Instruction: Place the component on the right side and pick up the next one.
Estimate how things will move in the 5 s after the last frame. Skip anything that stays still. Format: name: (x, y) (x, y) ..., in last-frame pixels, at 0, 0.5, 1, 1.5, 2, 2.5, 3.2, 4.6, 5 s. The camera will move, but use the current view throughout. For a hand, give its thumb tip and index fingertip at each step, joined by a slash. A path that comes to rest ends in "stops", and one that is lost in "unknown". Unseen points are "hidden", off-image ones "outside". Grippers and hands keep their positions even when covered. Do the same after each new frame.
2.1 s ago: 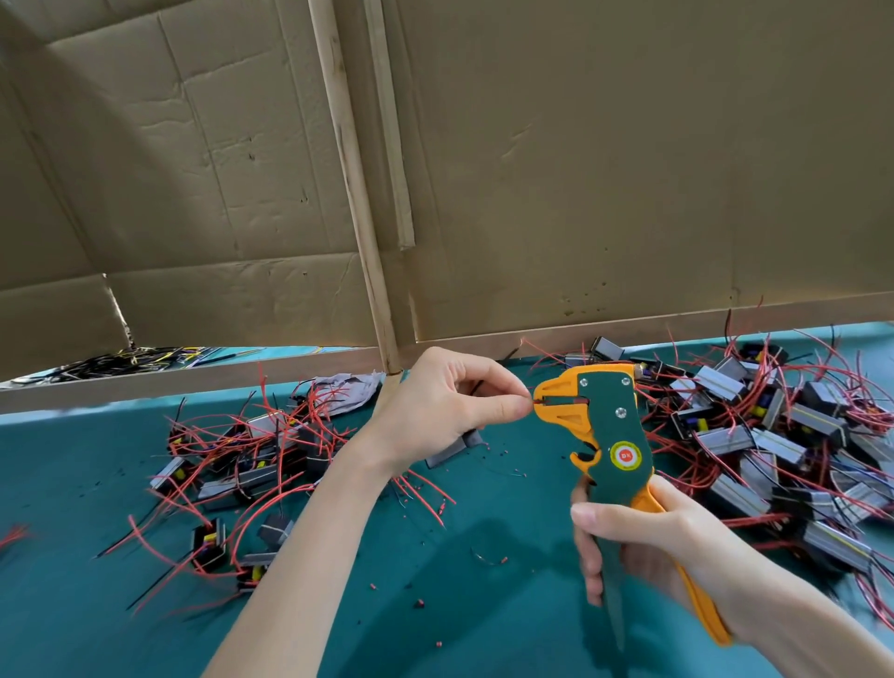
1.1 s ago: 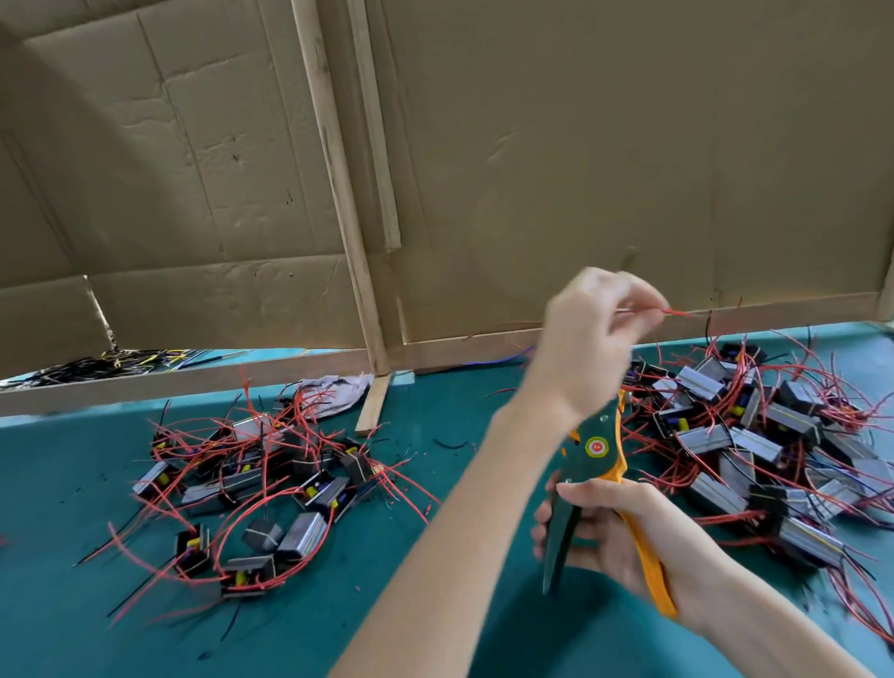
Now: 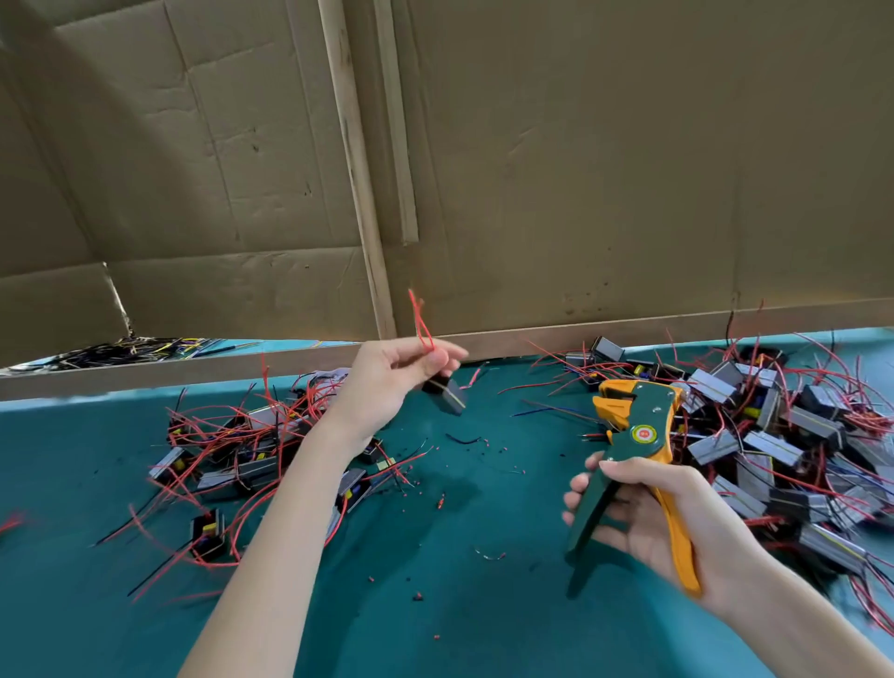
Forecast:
green and orange wire stripper: (641, 440) (645, 440) (639, 442) (636, 443) (628, 440) (624, 450) (622, 456) (622, 460) (614, 456)
small black component with wires: (444, 394) (479, 483) (471, 499) (470, 499) (490, 447) (494, 443) (489, 445) hidden hidden
left hand: (449, 356)/(462, 355) (418, 453)/(478, 464) (437, 379)/(469, 378) (507, 461)/(511, 462) (521, 405)/(525, 394) (539, 392)/(542, 396) (519, 386)/(537, 399) (536, 394)/(536, 399) (516, 403)/(518, 410)
right hand: (600, 477)/(579, 468) (604, 474)/(582, 464) (599, 484)/(576, 470) (597, 480)/(575, 474) (583, 488)/(564, 479) (585, 520)/(559, 499) (567, 520)/(559, 513) (578, 532)/(565, 517) (572, 531)/(556, 515)

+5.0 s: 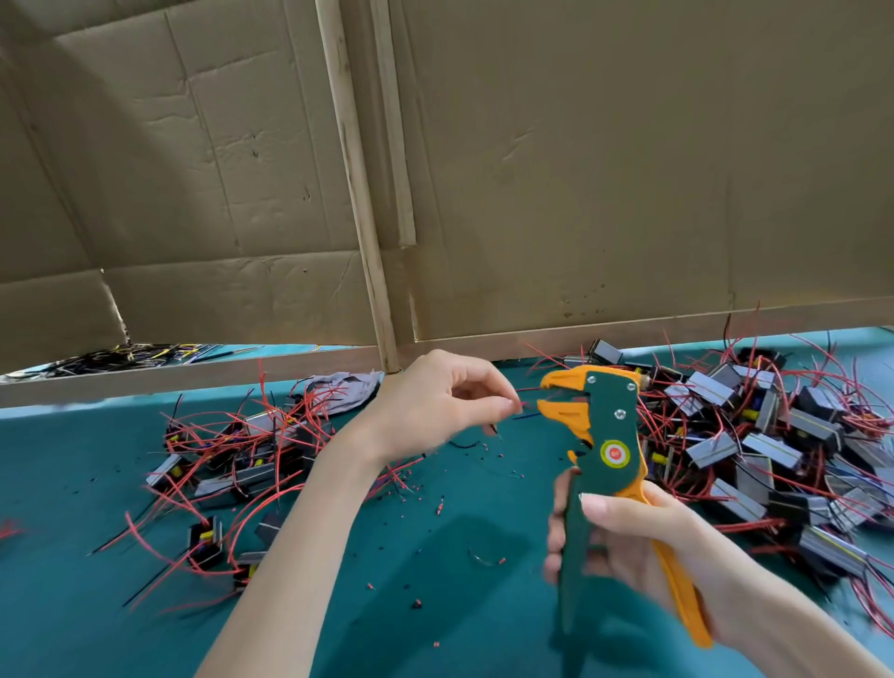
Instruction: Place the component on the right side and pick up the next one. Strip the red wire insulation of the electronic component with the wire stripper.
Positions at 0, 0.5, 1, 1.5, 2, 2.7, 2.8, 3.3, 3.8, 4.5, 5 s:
small black component with wires: hidden (498, 394) (673, 375) hidden hidden hidden hidden hidden hidden hidden hidden
small black component with wires: (340, 491) (340, 491) (340, 491) (358, 489) (457, 426) (474, 441) (458, 440) (443, 441) (457, 456) (454, 458) (474, 436)
left hand: (514, 407)/(517, 414) (534, 324)/(538, 333) (643, 330)/(635, 297) (383, 481)/(382, 474) (455, 388)/(444, 378) (480, 389)/(485, 382) (480, 383)/(495, 377) (511, 389)/(508, 396) (528, 402)/(525, 413) (477, 368)/(482, 391) (507, 368)/(507, 390)
right hand: (572, 536)/(555, 520) (569, 523)/(544, 507) (583, 498)/(560, 490) (574, 494)/(555, 503) (584, 479)/(560, 489) (581, 489)/(555, 496) (584, 490)/(552, 498) (574, 522)/(547, 506) (569, 542)/(548, 519) (572, 528)/(551, 500) (573, 523)/(550, 508)

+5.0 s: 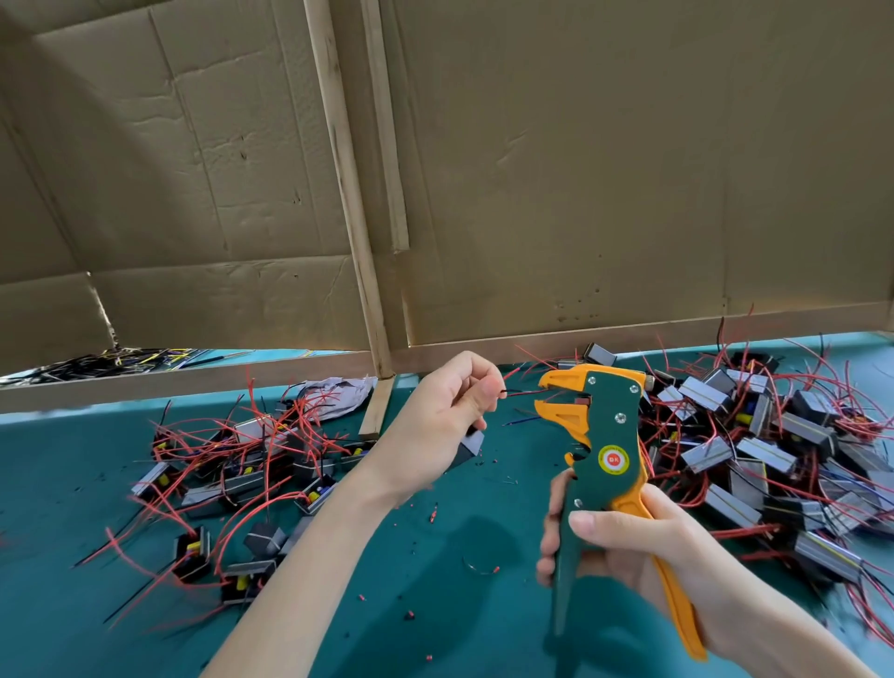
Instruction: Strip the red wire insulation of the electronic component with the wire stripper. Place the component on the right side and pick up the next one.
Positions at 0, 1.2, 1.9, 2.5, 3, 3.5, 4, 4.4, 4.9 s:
small black component with wires: (467, 446) (448, 459) (698, 327) hidden hidden hidden hidden hidden hidden
small black component with wires: (358, 456) (358, 456) (358, 456) (366, 450) (431, 471) (449, 466) (472, 460) (492, 455) (467, 461)
left hand: (500, 375)/(501, 397) (502, 392)/(503, 405) (677, 286)/(669, 279) (348, 456)/(358, 445) (444, 450)/(451, 453) (463, 479)/(466, 474) (485, 414)/(498, 388) (508, 399)/(504, 391) (519, 402)/(516, 406)
right hand: (568, 534)/(544, 517) (558, 561)/(531, 527) (579, 529)/(545, 500) (575, 509)/(557, 499) (576, 504)/(556, 496) (576, 511)/(550, 498) (568, 526)/(543, 509) (572, 528)/(539, 504) (568, 544)/(542, 523)

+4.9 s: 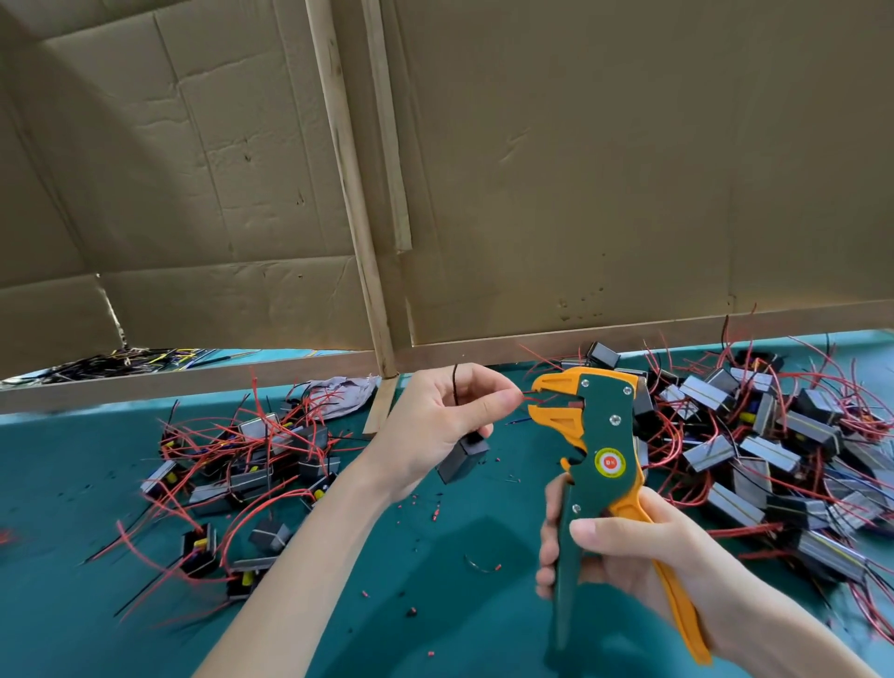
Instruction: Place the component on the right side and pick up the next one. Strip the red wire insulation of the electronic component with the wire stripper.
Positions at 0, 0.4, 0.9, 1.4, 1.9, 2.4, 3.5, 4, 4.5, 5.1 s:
green and orange wire stripper: (608, 470) (609, 475) (618, 456) (613, 457) (617, 452) (609, 457) (614, 479) (610, 456) stops
small black component with wires: (462, 457) (453, 464) (452, 478) (468, 461) (472, 478) (454, 452) (435, 464) (433, 427) (688, 357) hidden
small black component with wires: (322, 493) (322, 493) (322, 493) (322, 493) (322, 493) (322, 493) (322, 493) (322, 493) (322, 493) (395, 494)
left hand: (519, 400)/(516, 405) (521, 413)/(518, 418) (495, 387)/(483, 413) (491, 378)/(524, 371) (482, 426)/(507, 444) (507, 399)/(518, 399) (507, 416)/(514, 426) (477, 377)/(485, 386) (656, 351)/(668, 311) (335, 477)/(330, 470)
right hand: (567, 541)/(541, 520) (556, 551)/(550, 536) (556, 525)/(546, 505) (571, 521)/(548, 508) (576, 520)/(550, 496) (575, 529)/(545, 506) (536, 548)/(570, 564) (561, 534)/(540, 503) (575, 517)/(552, 500) (572, 517)/(549, 500)

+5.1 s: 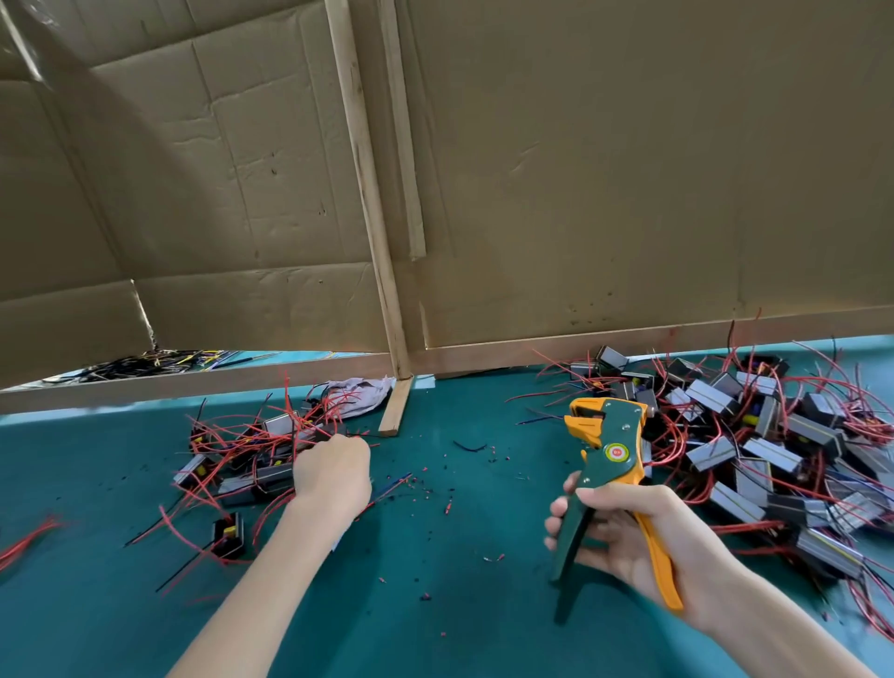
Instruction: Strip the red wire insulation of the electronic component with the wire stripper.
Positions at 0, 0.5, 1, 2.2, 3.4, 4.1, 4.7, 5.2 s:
green and orange wire stripper: (615, 459) (623, 450) (617, 454) (600, 462) (590, 492) (593, 477) (605, 463) (592, 484)
small black component with wires: (410, 485) (464, 487) (473, 484) (488, 438) (449, 458) (449, 453) (470, 443) (453, 456)
left hand: (353, 472)/(348, 466) (462, 470)/(475, 477) (485, 465)/(487, 471) (498, 406)/(514, 401) (506, 439)/(505, 467) (473, 417)/(503, 435) (500, 412)/(499, 417) (509, 430)/(513, 441)
right hand: (576, 510)/(555, 494) (577, 514)/(561, 483) (574, 517)/(559, 489) (567, 538)/(546, 507) (548, 575)/(546, 560) (546, 562)/(534, 532) (565, 532)/(549, 518) (554, 564)/(545, 546)

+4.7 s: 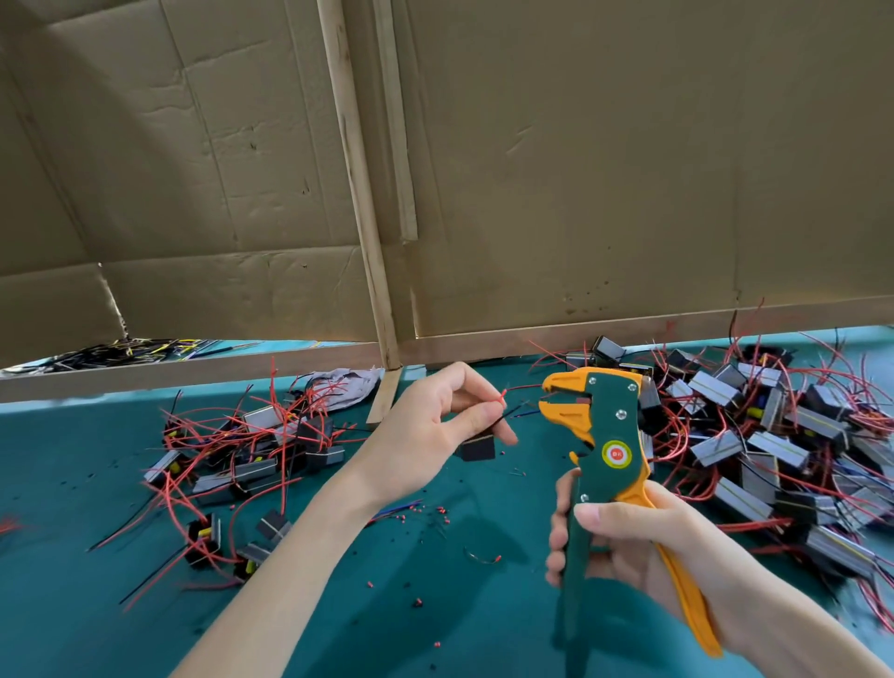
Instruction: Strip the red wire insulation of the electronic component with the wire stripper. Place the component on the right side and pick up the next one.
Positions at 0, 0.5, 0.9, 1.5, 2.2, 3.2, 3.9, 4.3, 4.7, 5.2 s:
green and orange wire stripper: (615, 461) (601, 484) (595, 500) (617, 454) (618, 457) (629, 451) (610, 458) (609, 456) (610, 460) (613, 466)
small black component with wires: (475, 443) (461, 458) (453, 471) (476, 417) hidden hidden hidden hidden hidden hidden
small black component with wires: (320, 541) (320, 541) (320, 541) hidden hidden (451, 388) (464, 413) (470, 416) (477, 417) (480, 414)
left hand: (500, 406)/(498, 411) (510, 425)/(514, 437) (498, 445)/(501, 455) (503, 387)/(506, 399) (472, 455)/(443, 433) (445, 367)/(464, 370) (493, 378)/(499, 373) (505, 388)/(505, 387) (515, 389)/(519, 386) (533, 397)/(530, 404)
right hand: (572, 536)/(553, 520) (561, 572)/(548, 550) (547, 581)/(558, 565) (567, 527)/(553, 505) (574, 513)/(558, 497) (574, 513)/(568, 487) (566, 529)/(550, 504) (570, 535)/(547, 505) (574, 541)/(546, 509) (574, 554)/(551, 532)

